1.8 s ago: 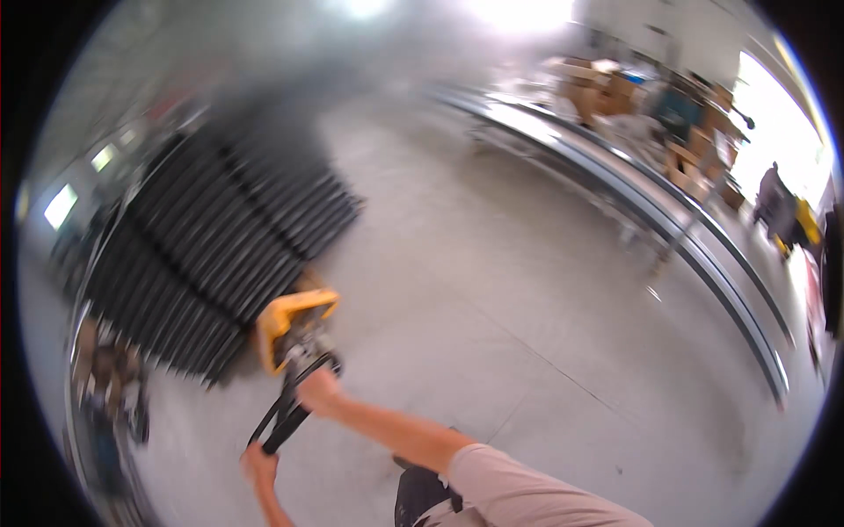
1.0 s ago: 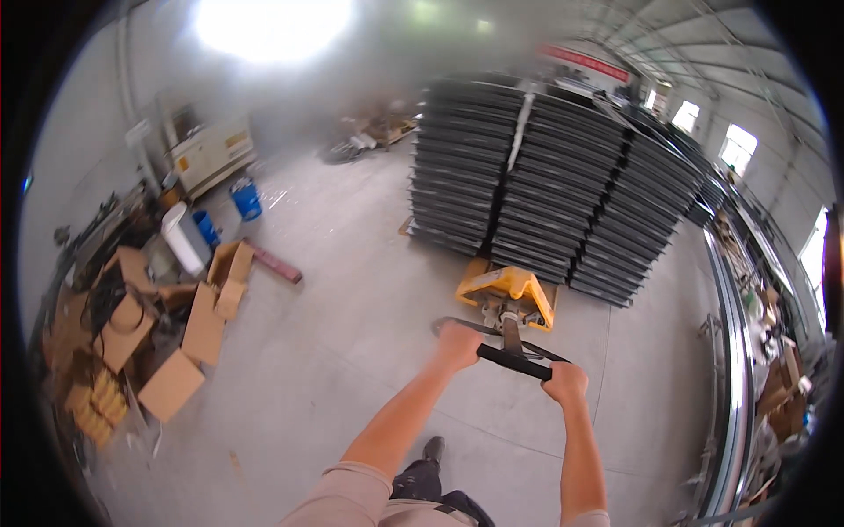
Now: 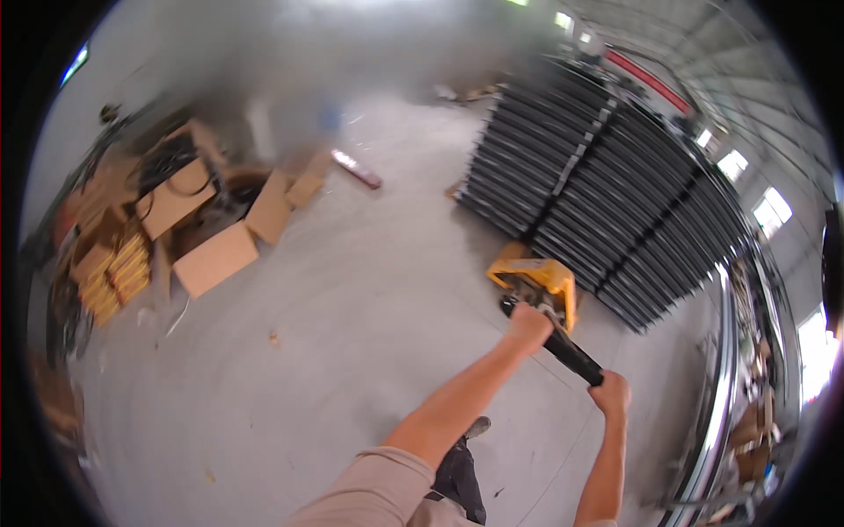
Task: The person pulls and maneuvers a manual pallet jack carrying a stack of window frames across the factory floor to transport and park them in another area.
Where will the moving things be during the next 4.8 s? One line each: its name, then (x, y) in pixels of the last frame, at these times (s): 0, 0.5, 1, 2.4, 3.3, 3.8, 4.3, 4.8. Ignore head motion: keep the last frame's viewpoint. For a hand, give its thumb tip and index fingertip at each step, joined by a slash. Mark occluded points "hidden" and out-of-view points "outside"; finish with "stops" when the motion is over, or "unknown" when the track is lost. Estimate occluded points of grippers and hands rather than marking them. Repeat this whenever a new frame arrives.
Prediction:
yellow manual pallet jack: (534, 290) (595, 364) (543, 468) outside hidden hidden hidden hidden
stack of dark window frames: (607, 198) (679, 265) (686, 353) hidden hidden hidden hidden hidden
left hand: (537, 335)/(537, 333) (491, 395)/(489, 389) (408, 487)/(406, 481) outside unknown
right hand: (596, 388)/(600, 381) (563, 446)/(565, 443) outside outside unknown

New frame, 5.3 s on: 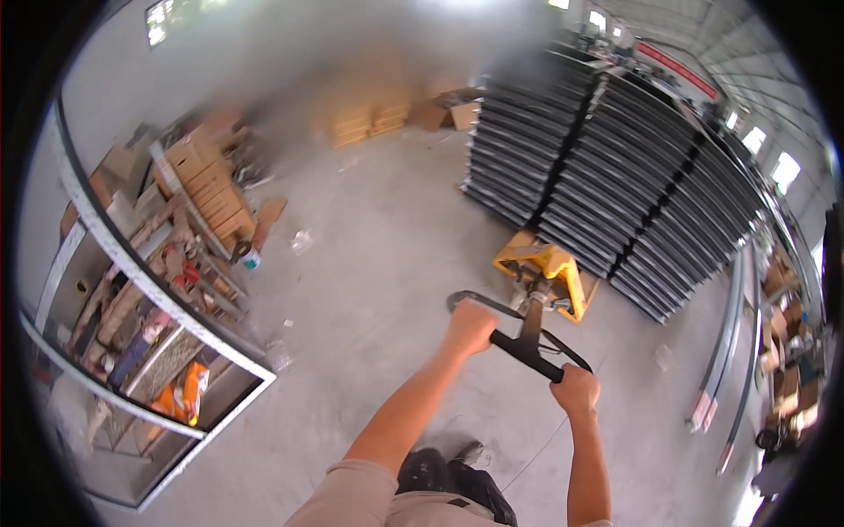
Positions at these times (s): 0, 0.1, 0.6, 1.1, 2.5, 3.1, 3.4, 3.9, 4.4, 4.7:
yellow manual pallet jack: (542, 278) (535, 295) (486, 470) outside hidden hidden hidden hidden hidden hidden
stack of dark window frames: (609, 178) (609, 192) (619, 394) outside hidden hidden hidden hidden hidden hidden
left hand: (480, 334)/(482, 331) (467, 358)/(469, 355) (360, 497)/(358, 497) outside unknown
right hand: (557, 382)/(563, 378) (544, 407)/(551, 404) outside outside unknown

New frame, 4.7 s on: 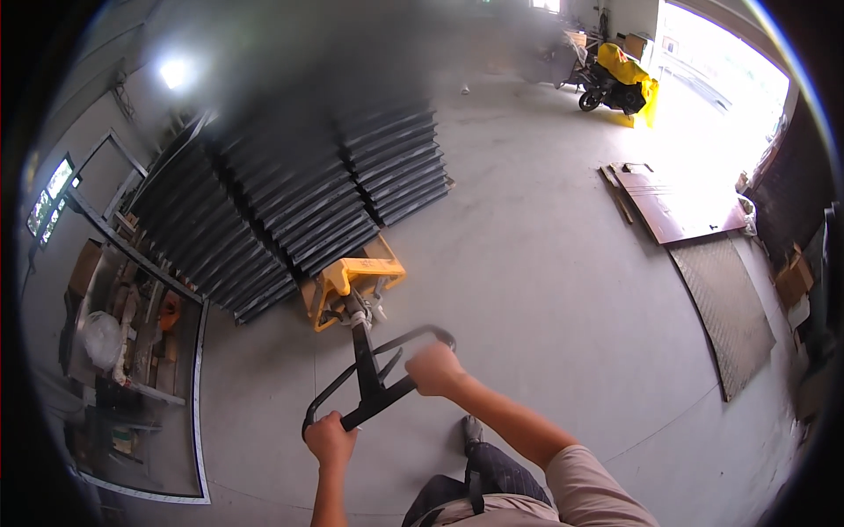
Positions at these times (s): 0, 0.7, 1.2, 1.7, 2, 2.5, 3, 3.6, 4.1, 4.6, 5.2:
yellow manual pallet jack: (352, 289) (344, 267) (319, 266) (295, 283) (321, 284) (305, 293) (285, 284) (238, 271) (218, 246) (195, 255) (193, 302)
stack of dark window frames: (293, 191) (288, 176) (271, 181) (258, 191) (284, 163) (252, 167) (245, 176) (204, 143) (207, 128) (179, 137) (161, 187)
left hand: (349, 426)/(339, 426) (336, 419)/(326, 420) (323, 414)/(313, 416) (291, 420)/(282, 422) (248, 410)/(240, 405) (248, 410)/(240, 405) (246, 414)/(237, 411) (202, 424)/(190, 417) (195, 417)/(184, 414) (200, 413)/(193, 411) (211, 401)/(209, 399)
right hand: (426, 377)/(425, 376) (420, 375)/(420, 372) (414, 376)/(414, 369) (389, 400)/(391, 396) (329, 395)/(331, 388) (330, 402)/(333, 379) (326, 404)/(328, 402) (284, 418)/(288, 412) (277, 412)/(284, 408) (293, 417)/(311, 396) (330, 409)/(334, 392)

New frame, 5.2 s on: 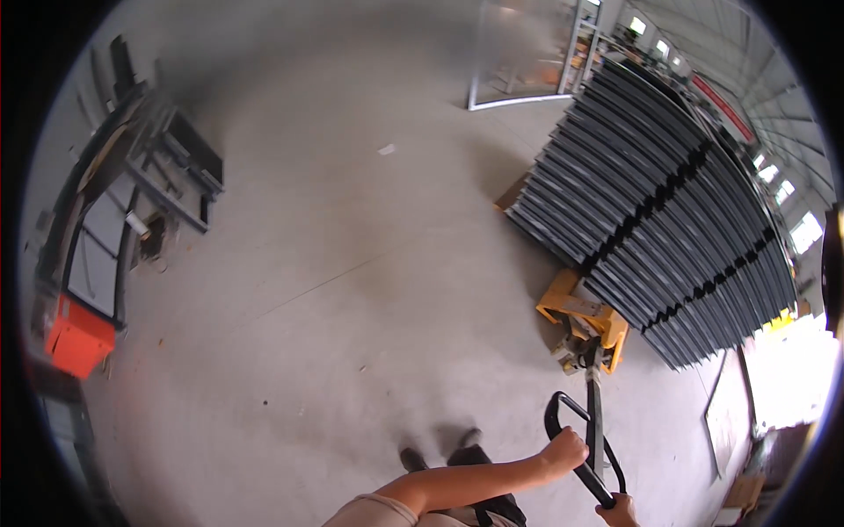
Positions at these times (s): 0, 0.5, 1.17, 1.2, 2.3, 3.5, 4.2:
yellow manual pallet jack: (584, 327) (611, 282) (624, 241) (626, 243) (500, 252) (427, 144) (411, 111)
stack of dark window frames: (659, 224) (676, 196) (664, 173) (664, 173) (578, 149) (495, 89) (472, 71)
left hand: (571, 457)/(572, 456) (540, 380)/(538, 379) (503, 264)/(508, 262) (499, 268)/(504, 266) (432, 216)/(439, 209) (385, 144)/(390, 141) (381, 115)/(384, 113)
right hand: (601, 506)/(605, 498) (553, 469)/(555, 472) (511, 358)/(514, 363) (506, 362)/(508, 367) (407, 283)/(412, 287) (337, 176)/(340, 181) (333, 136)/(334, 140)

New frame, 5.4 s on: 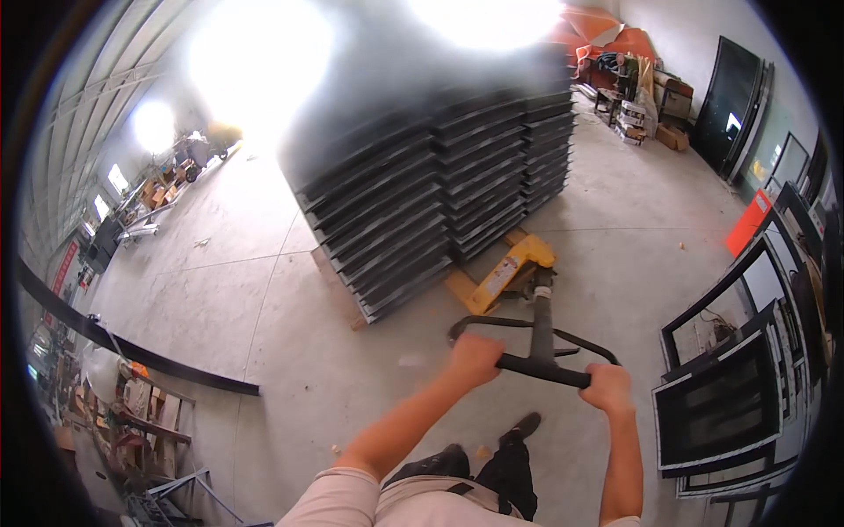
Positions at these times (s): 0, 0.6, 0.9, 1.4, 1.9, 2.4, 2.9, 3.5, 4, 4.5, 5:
yellow manual pallet jack: (514, 271) (451, 336) (421, 363) (335, 392) (282, 407) (246, 421) (250, 432) (261, 404) (291, 373) (309, 351) (286, 343)
stack of dark window frames: (455, 178) (402, 218) (379, 236) (303, 259) (261, 281) (225, 302) (232, 303) (260, 266) (299, 241) (328, 212) (306, 212)
left hand: (492, 364)/(490, 358) (399, 426)/(398, 419) (350, 441)/(349, 435) (274, 442)/(273, 436) (218, 421)/(217, 416) (200, 364)/(193, 352) (222, 307)/(215, 309) (238, 440)/(223, 421) (197, 479)/(226, 473) (201, 490)/(222, 482) (173, 412)/(190, 407)
right hand: (587, 390)/(590, 383) (488, 480)/(496, 474) (426, 508)/(435, 505) (316, 516)/(323, 517) (233, 491)/(247, 496) (198, 480)/(211, 467) (270, 496)/(253, 483) (443, 394)/(455, 413) (414, 310)/(430, 324) (381, 286)/(398, 291) (330, 243)/(344, 247)

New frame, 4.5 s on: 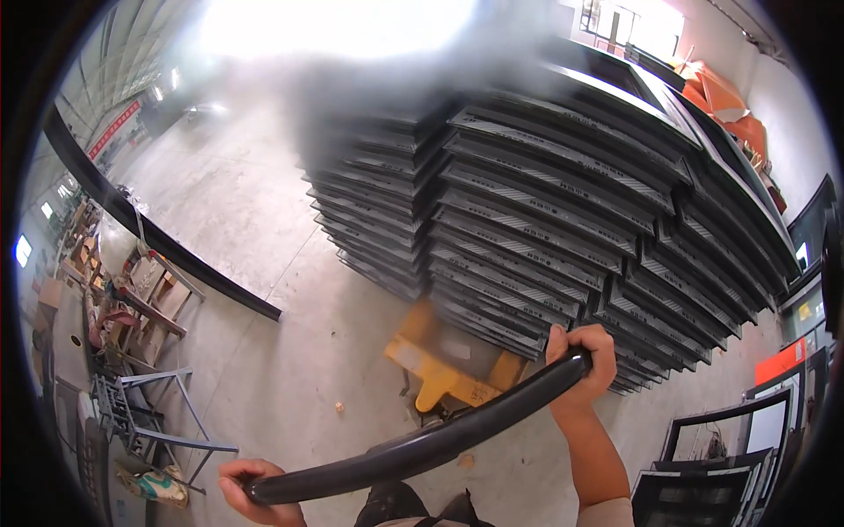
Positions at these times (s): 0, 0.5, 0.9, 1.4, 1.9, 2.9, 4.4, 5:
yellow manual pallet jack: (448, 375) (411, 349) (336, 291) (319, 260) (344, 215) (339, 152) (357, 130) (370, 140)
stack of dark window frames: (541, 224) (502, 204) (419, 157) (396, 141) (436, 115) (398, 87) (397, 83) (414, 87)
left hand: (219, 477)/(247, 470) (200, 365)/(223, 361) (201, 272)/(227, 279) (231, 222)/(249, 230) (248, 182)/(266, 191) (305, 136)/(313, 146) (352, 99)/(352, 104) (360, 94)/(360, 98)
right hand: (553, 329)/(572, 344) (500, 247)/(518, 260) (433, 198)/(445, 207) (410, 172)/(418, 180) (405, 149)/(412, 152) (421, 124)/(421, 130) (416, 112)/(412, 117) (401, 124)/(402, 129)

